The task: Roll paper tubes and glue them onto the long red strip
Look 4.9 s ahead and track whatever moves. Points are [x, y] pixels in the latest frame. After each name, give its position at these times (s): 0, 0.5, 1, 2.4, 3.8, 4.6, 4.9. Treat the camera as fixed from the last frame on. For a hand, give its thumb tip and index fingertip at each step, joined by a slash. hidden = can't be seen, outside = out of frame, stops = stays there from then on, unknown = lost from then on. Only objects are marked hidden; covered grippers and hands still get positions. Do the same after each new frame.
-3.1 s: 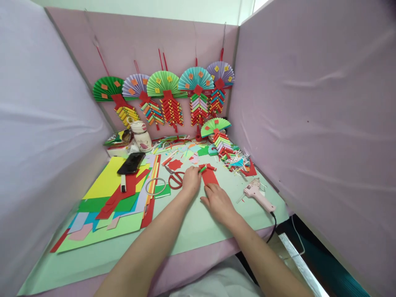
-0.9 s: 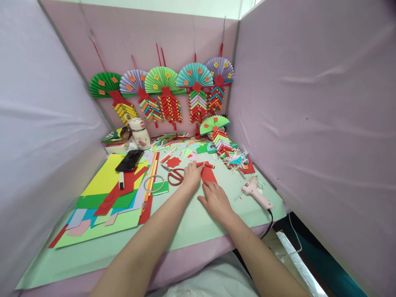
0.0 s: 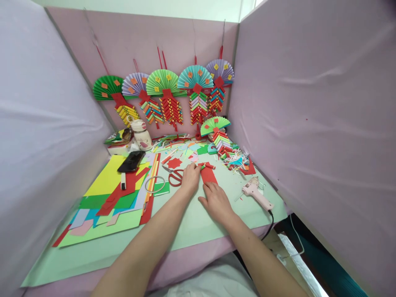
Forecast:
green paper tube: [202, 167] [203, 167] [202, 167] [197, 171] [200, 169] [196, 171] [196, 172]
left hand: [200, 171]/[202, 168] [202, 171]/[204, 167] [199, 171]/[202, 169] [207, 193]/[207, 192] [198, 183]/[199, 176] [202, 186]/[203, 186] [202, 187]/[204, 185]
right hand: [201, 197]/[202, 185] [201, 197]/[202, 186] [201, 197]/[202, 186] [205, 170]/[198, 169] [209, 176]/[208, 179] [205, 173]/[199, 169] [204, 173]/[198, 170]

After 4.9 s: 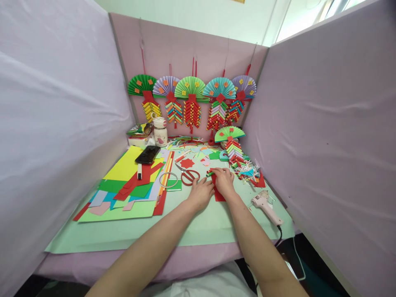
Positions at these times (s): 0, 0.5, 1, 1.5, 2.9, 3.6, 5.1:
green paper square with taped edges: [174, 186] [174, 186] [177, 185] [177, 185] [190, 190] [193, 177] [193, 190]
left hand: [214, 190]/[215, 189] [210, 186]/[211, 187] [182, 189]/[181, 181] [177, 189]/[178, 179] [181, 175]/[181, 177] [186, 178]/[193, 176] [189, 183]/[187, 187]
right hand: [217, 177]/[210, 173] [219, 178]/[217, 178] [217, 180]/[218, 182] [217, 181]/[218, 181] [196, 182]/[194, 187] [203, 174]/[201, 174] [197, 180]/[196, 178]

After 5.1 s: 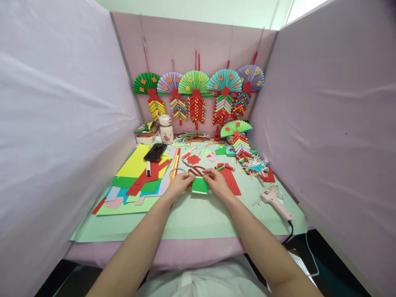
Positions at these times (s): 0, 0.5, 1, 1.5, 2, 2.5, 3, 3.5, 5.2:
left hand: [196, 178]/[194, 182] [195, 176]/[193, 179] [195, 177]/[194, 180] [199, 177]/[201, 178] [199, 178]/[203, 178] [200, 179]/[204, 178] [200, 179]/[204, 179] [193, 174]/[194, 175] [192, 176]/[193, 179]
right hand: [203, 176]/[202, 173] [205, 174]/[206, 171] [205, 174]/[204, 175] [203, 176]/[200, 175] [204, 176]/[200, 175] [205, 177]/[200, 176] [205, 176]/[203, 179] [257, 157]/[254, 157] [195, 148]/[191, 145]

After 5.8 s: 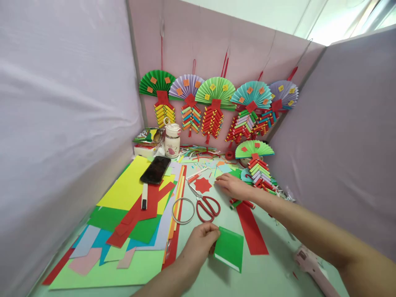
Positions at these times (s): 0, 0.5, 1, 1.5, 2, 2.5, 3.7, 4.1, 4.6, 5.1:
green paper square with taped edges: [230, 248] [231, 253] [230, 246] [230, 247] [230, 248] [230, 254] [236, 267] [237, 271] [227, 239] [222, 232]
thin rolling stick: hidden hidden hidden hidden hidden [222, 150] [240, 219] [303, 193] [225, 216] [232, 217]
left hand: [221, 233]/[219, 237] [223, 237]/[220, 242] [222, 234]/[218, 238] [222, 235]/[218, 240] [221, 236]/[218, 240] [221, 237]/[221, 241] [231, 251]/[229, 247] [232, 252]/[230, 248] [221, 233]/[219, 229] [217, 227]/[212, 225]
right hand: [222, 187]/[214, 185] [221, 172]/[216, 172] unknown

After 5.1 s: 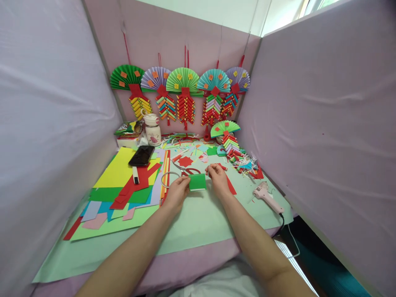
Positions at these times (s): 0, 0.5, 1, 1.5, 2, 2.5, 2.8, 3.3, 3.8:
thin rolling stick: [205, 172] [200, 173] [195, 177] [195, 178] hidden hidden hidden hidden hidden
right hand: [209, 167]/[208, 169] [207, 172]/[205, 173] [198, 179]/[197, 179] [197, 179]/[198, 181] [198, 179]/[199, 181] [198, 178]/[201, 182] [201, 177]/[202, 179] [205, 176]/[205, 178] [204, 176]/[205, 178]

